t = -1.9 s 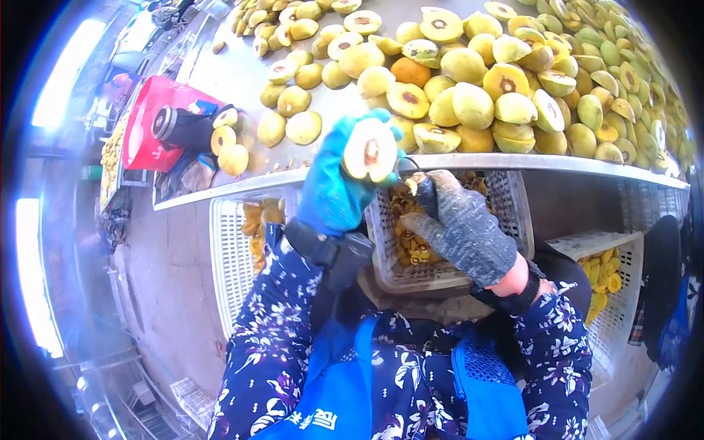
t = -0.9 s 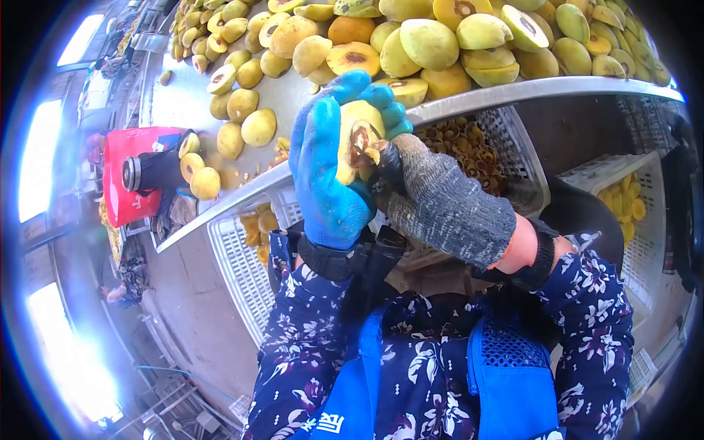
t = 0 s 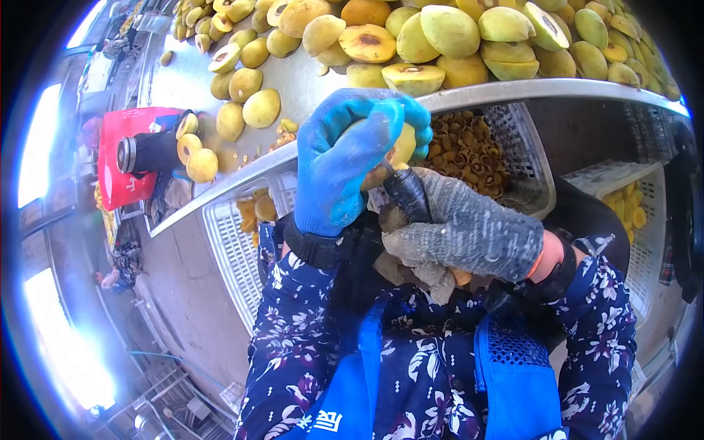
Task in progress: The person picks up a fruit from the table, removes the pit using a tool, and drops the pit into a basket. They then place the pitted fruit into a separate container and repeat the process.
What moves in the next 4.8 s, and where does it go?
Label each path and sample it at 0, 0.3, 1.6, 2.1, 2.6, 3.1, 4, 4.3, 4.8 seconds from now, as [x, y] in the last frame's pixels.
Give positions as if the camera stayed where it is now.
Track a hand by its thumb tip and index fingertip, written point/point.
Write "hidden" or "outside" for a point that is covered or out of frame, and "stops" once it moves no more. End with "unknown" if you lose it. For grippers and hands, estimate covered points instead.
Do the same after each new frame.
black-handled pitting tool: [406, 191] [407, 201] [415, 231] [440, 203] [458, 185] [442, 202] [419, 198] [425, 185] [375, 152]
yellow peach half: [394, 148] [384, 156] [405, 164] [293, 163] [296, 194] hidden hidden [246, 245] hidden
left hand: [391, 116]/[403, 107] [406, 135]/[415, 124] [421, 155]/[449, 150] [267, 144]/[298, 121] [268, 236]/[275, 213] [349, 178]/[345, 174] [331, 191]/[326, 184] [253, 261]/[248, 243] [257, 120]/[234, 98]
right hand: [396, 240]/[383, 205] [395, 239]/[393, 206] [426, 301]/[406, 279] [469, 221]/[453, 192] [457, 207]/[450, 180] [444, 205]/[441, 185] [418, 219]/[415, 192] [424, 218]/[425, 186] [367, 196]/[369, 149]

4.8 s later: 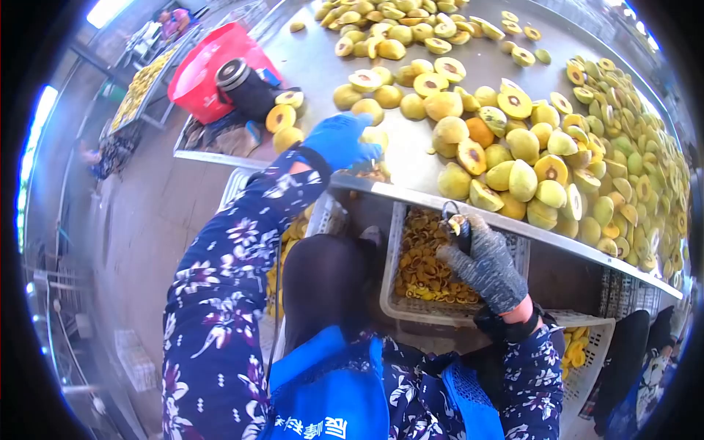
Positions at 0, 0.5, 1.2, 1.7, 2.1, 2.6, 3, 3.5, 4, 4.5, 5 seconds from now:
black-handled pitting tool: [459, 229] [472, 230] [474, 213] [467, 220] [460, 228] [454, 247] [457, 257] [483, 258] [450, 263] [452, 260] [460, 245]
yellow peach half: [374, 141] [385, 128] [471, 190] [474, 200] [473, 208] [476, 222] [473, 232] [484, 229] [407, 200] hidden hidden
yellow peach half: [367, 111] [367, 111] [367, 111] [367, 111] [367, 111] [367, 111] [367, 111] [367, 111] [367, 111] [370, 110] [379, 120]
left hand: [376, 151]/[367, 120] [397, 127]/[394, 107] [471, 164]/[488, 169] [470, 167]/[488, 168] [479, 185]/[486, 181] [489, 199]/[494, 213] [487, 213]/[491, 230] [490, 192]/[510, 218] [425, 213]/[430, 183] [375, 120]/[368, 93] [393, 112]/[389, 99]
right hand: [441, 251]/[453, 225] [454, 249]/[458, 229] [461, 226]/[474, 216] [458, 229]/[467, 218] [450, 239]/[462, 227] [441, 265]/[454, 238] [440, 279]/[442, 256] [482, 291]/[464, 284] [467, 274]/[463, 262] [470, 270]/[464, 254] [444, 266]/[456, 239]

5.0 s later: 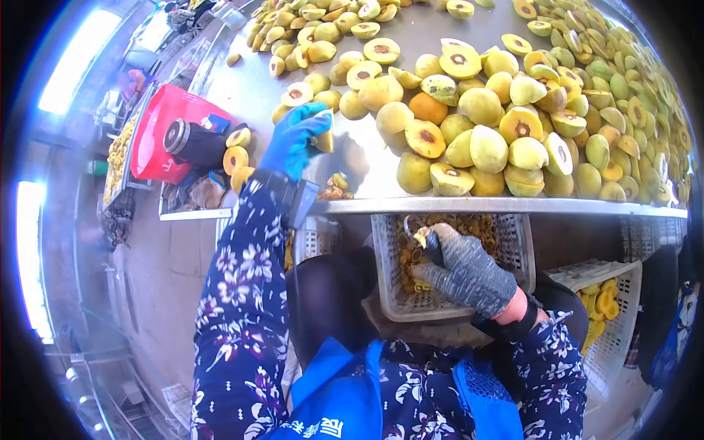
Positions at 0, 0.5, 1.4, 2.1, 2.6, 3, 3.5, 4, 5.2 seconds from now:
black-handled pitting tool: [429, 244] [446, 218] [439, 228] [432, 246] [433, 253] [431, 253] [433, 266] [437, 270] [439, 292]
yellow peach half: [321, 132] [413, 198] [424, 210] [424, 225] [425, 222] [426, 222] [428, 221] [432, 221] [444, 238]
left hand: [325, 122]/[323, 107] [389, 161]/[428, 158] [407, 183]/[434, 170] [411, 189]/[443, 193] [436, 207]/[444, 196] [437, 207]/[444, 196] [450, 233]/[458, 219] [453, 236]/[461, 220] [461, 263]/[472, 247]
right hand: [416, 273]/[424, 239] [429, 242]/[443, 212] [422, 248]/[436, 222] [414, 267]/[427, 238] [415, 281]/[414, 246] [415, 280]/[414, 247] [417, 288]/[417, 258] [420, 300]/[417, 290] [420, 324]/[418, 315]

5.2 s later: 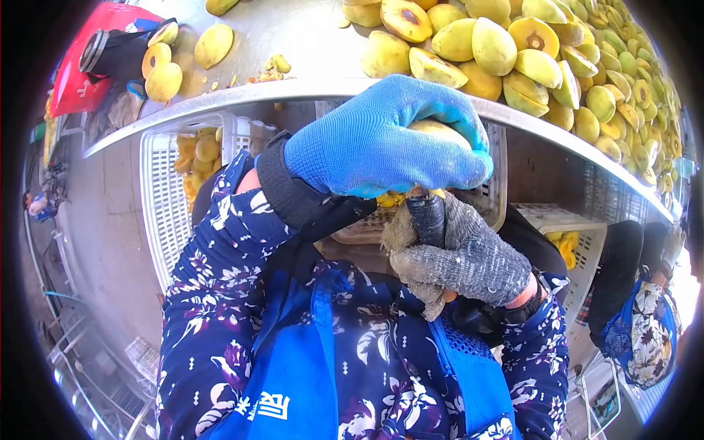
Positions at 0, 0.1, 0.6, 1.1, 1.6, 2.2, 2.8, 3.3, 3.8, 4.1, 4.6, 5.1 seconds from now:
black-handled pitting tool: [427, 217] [426, 220] [433, 194] [438, 196] [400, 176] [438, 119] [429, 123] [417, 157] [409, 184] [421, 201] [410, 182] [406, 185]
yellow peach half: [213, 45] [213, 45] [213, 45] [213, 45] [224, 40] [405, 61] [444, 91] [452, 113] [430, 135] [440, 162] [392, 82] hidden
left hand: [472, 176]/[482, 157] [467, 180]/[478, 158] [470, 93]/[480, 111] [188, 129]/[188, 114] [231, 53]/[230, 29] [368, 0]/[429, 21] [419, 33]/[447, 30] [443, 60]/[464, 64] [460, 134]/[464, 129] [460, 140]/[468, 138] [426, 81]/[421, 38] [358, 2]/outside
right hand: [401, 265]/[392, 248] [406, 270]/[397, 256] [401, 208]/[410, 171] [446, 195]/[444, 187] [396, 203]/[403, 171] [409, 149]/[435, 109] [412, 148]/[432, 112] [392, 189]/[412, 147] [390, 223]/[383, 170] [408, 252]/[399, 246] [414, 188]/[412, 165] [430, 191]/[420, 171]

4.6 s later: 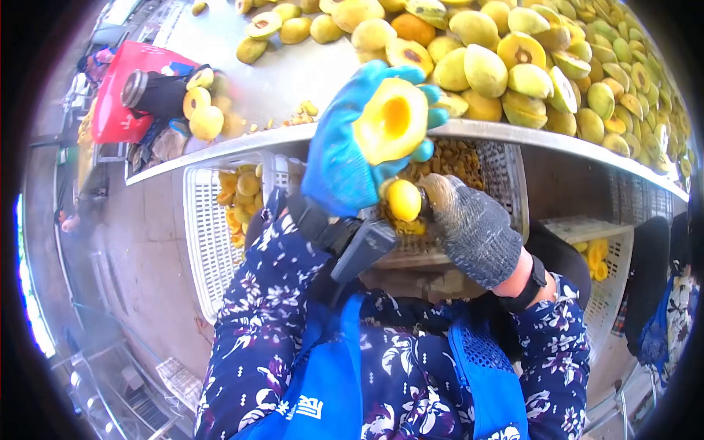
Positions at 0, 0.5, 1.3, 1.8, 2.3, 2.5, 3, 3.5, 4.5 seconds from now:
black-handled pitting tool: [424, 203] [424, 208] [436, 141] [456, 134] [475, 129] [452, 142] [432, 144] [425, 161] [424, 194]
yellow peach half: [373, 35] [373, 35] [407, 109] [416, 116] [438, 148] [429, 119] [411, 123] [412, 134] [424, 172]
left hand: [416, 117]/[412, 79] [361, 52]/[346, 14] [394, 69]/[431, 66] [391, 62]/[431, 62] [465, 150]/[462, 84] [437, 94]/[452, 79] [413, 83]/[437, 84] [421, 101]/[435, 99] [457, 141]/[460, 146]
right hand: [428, 209]/[423, 189] [445, 211]/[435, 194] [418, 166]/[434, 134] [438, 164]/[452, 129] [469, 127]/[480, 97] [446, 155]/[458, 120] [423, 164]/[434, 129] [413, 177]/[420, 140] [409, 223]/[414, 179]

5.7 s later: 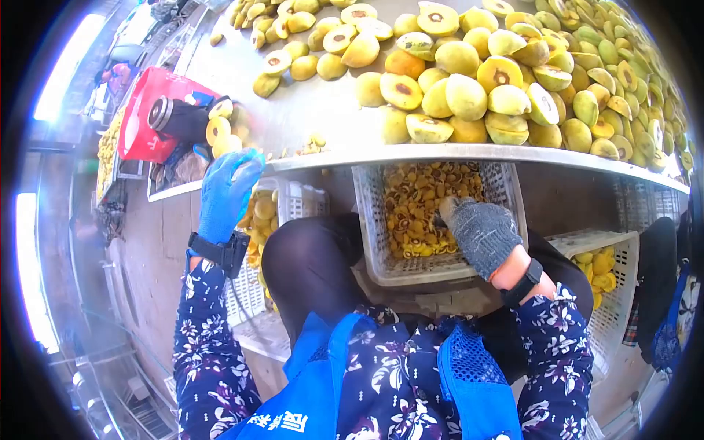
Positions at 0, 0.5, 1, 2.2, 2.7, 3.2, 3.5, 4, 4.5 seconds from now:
black-handled pitting tool: [441, 219] [428, 210] [435, 162] [407, 183] [403, 192] [406, 209] [405, 216] [412, 233] [399, 221]
yellow peach half: [400, 90] [404, 95] [396, 104] [397, 157] [395, 166] [402, 180] [405, 183] [406, 191] [374, 187]
left hand: [262, 169]/[259, 152] [407, 96]/[394, 78] [398, 103]/[395, 84] [392, 121]/[408, 122] [382, 128]/[408, 130] [413, 144]/[423, 153] [419, 153]/[426, 161] [422, 175]/[436, 184] [348, 136]/[385, 151]
right hand: [457, 224]/[456, 217] [440, 222]/[445, 208] [411, 190]/[427, 158] [399, 193]/[410, 177] [395, 202]/[405, 189] [394, 234]/[401, 201] [392, 241]/[395, 204] [407, 272]/[402, 266] [408, 232]/[406, 217]

